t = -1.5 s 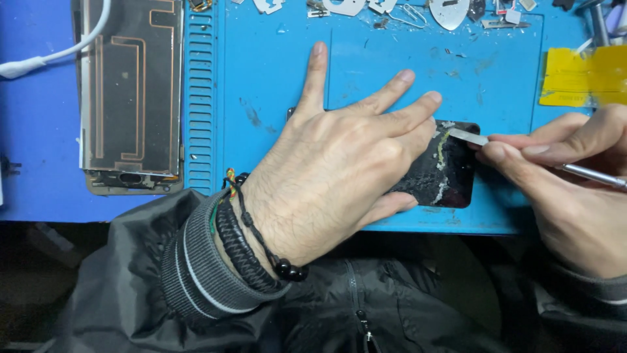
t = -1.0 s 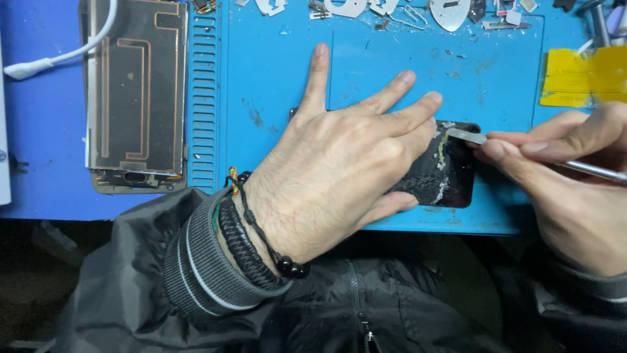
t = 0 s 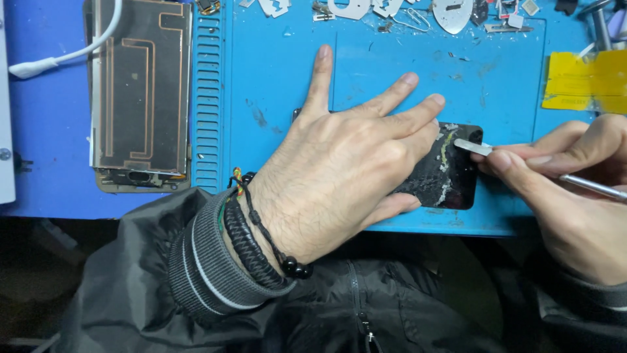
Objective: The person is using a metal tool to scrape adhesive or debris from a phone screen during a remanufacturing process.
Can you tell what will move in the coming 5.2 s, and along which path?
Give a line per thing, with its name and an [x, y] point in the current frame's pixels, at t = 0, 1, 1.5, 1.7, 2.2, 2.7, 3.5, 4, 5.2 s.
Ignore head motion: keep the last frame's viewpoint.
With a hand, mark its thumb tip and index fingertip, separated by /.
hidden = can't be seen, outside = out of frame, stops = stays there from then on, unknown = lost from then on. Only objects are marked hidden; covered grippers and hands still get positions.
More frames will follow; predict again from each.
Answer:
metal scraper knife with flat blade: [567, 178] [569, 182] [567, 179] [562, 172] [563, 169] [567, 175] [571, 171] [566, 171] [567, 165]
right hand: [501, 157]/[547, 162] [496, 157]/[545, 167] [499, 153]/[552, 160] [491, 151]/[542, 162] [495, 147]/[521, 160] [501, 152]/[542, 161] [500, 153]/[551, 158] [498, 149]/[549, 160] [503, 146]/[524, 156]

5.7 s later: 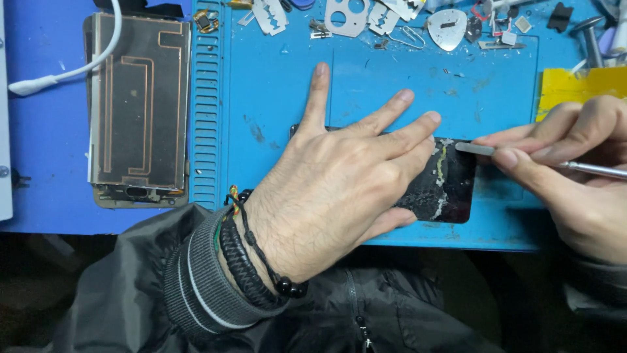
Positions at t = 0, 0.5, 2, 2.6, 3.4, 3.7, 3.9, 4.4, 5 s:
metal scraper knife with flat blade: [568, 165] [560, 166] [563, 169] [566, 169] [562, 171] [558, 172] [559, 168] [554, 164] [559, 159]
right hand: [505, 155]/[550, 152] [493, 152]/[511, 170] [495, 154]/[517, 172] [501, 149]/[531, 157] [488, 156]/[540, 162] [487, 157]/[540, 161] [487, 157]/[539, 162] [486, 152]/[536, 154] [490, 148]/[542, 151]

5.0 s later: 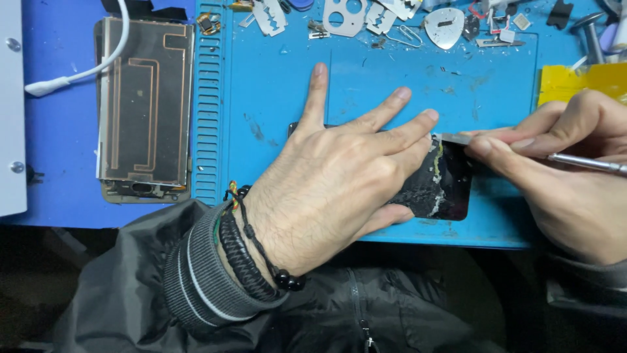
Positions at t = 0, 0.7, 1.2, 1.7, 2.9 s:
metal scraper knife with flat blade: [557, 157] [573, 161] [618, 174] [522, 137] [583, 154]
left hand: [403, 218]/[424, 140] [407, 218]/[427, 138] [409, 222]/[433, 141] [411, 220]/[430, 144] [414, 229]/[438, 130]
right hand: [488, 146]/[540, 149] [506, 143]/[556, 147] [570, 135]/[535, 129] [473, 162]/[469, 123] [558, 158]/[558, 182]

